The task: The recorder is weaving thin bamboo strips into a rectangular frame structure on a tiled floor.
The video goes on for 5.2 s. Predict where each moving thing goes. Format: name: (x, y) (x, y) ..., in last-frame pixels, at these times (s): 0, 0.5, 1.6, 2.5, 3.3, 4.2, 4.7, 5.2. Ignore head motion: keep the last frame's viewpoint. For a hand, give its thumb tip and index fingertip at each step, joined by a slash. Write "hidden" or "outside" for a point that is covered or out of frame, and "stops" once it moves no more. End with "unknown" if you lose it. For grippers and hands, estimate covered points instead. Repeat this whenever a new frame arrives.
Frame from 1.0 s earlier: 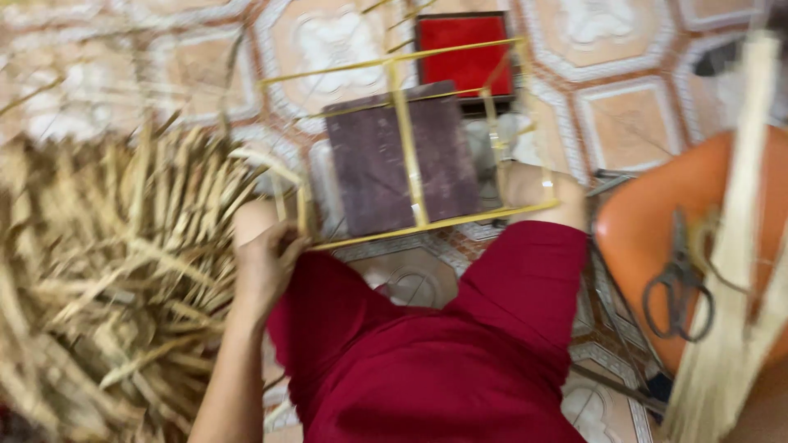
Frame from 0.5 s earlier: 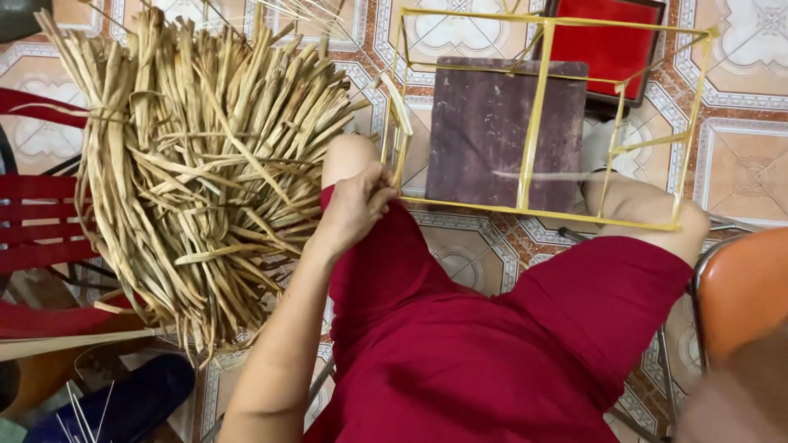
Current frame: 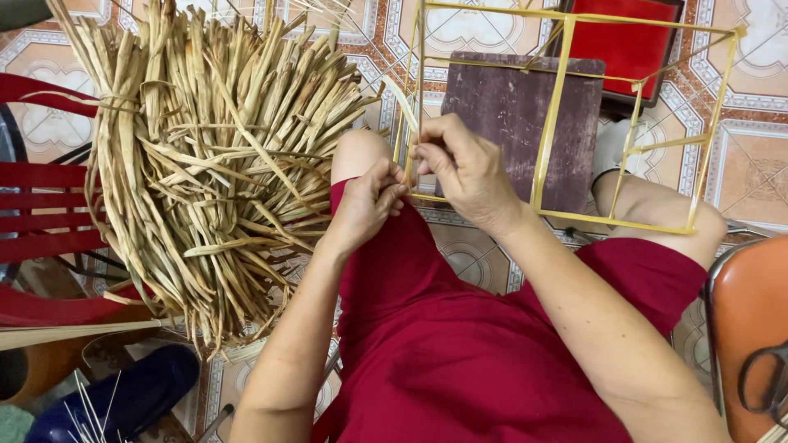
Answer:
yellow rectangular wire frame: (557, 117) (553, 120) (551, 124) (554, 125) (556, 124) (528, 119) stops
flat dried straw strand: (404, 106) (410, 112) (407, 133) (457, 205) (434, 219) (432, 143) (439, 146) (436, 140)
thin bamboo strip: (420, 80) (414, 96) (444, 94) (413, 99) (413, 102) (381, 103) (383, 113) (384, 125)
left hand: (403, 186)/(403, 182) (404, 188)/(402, 181) (411, 186)/(411, 187) (416, 194)/(411, 189) (421, 175)/(411, 191) (415, 190)/(416, 198) (416, 191)/(416, 201) (412, 186)/(413, 194)
right hand: (425, 141)/(425, 139) (435, 174)/(430, 164) (418, 192)/(415, 186) (471, 158)/(446, 155) (446, 223)/(441, 232) outside outside unknown

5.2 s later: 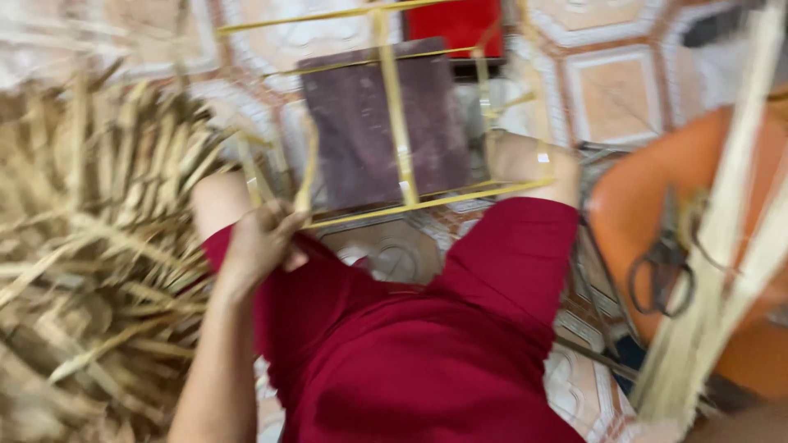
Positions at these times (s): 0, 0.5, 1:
flat dried straw strand: (309, 160) (319, 139) (309, 143)
thin bamboo strip: (246, 160) (261, 134) (258, 131)
thin bamboo strip: (649, 143) (415, 141) (270, 117)
left hand: (300, 213)/(304, 220) (303, 200)/(308, 200) (301, 201)/(305, 202)

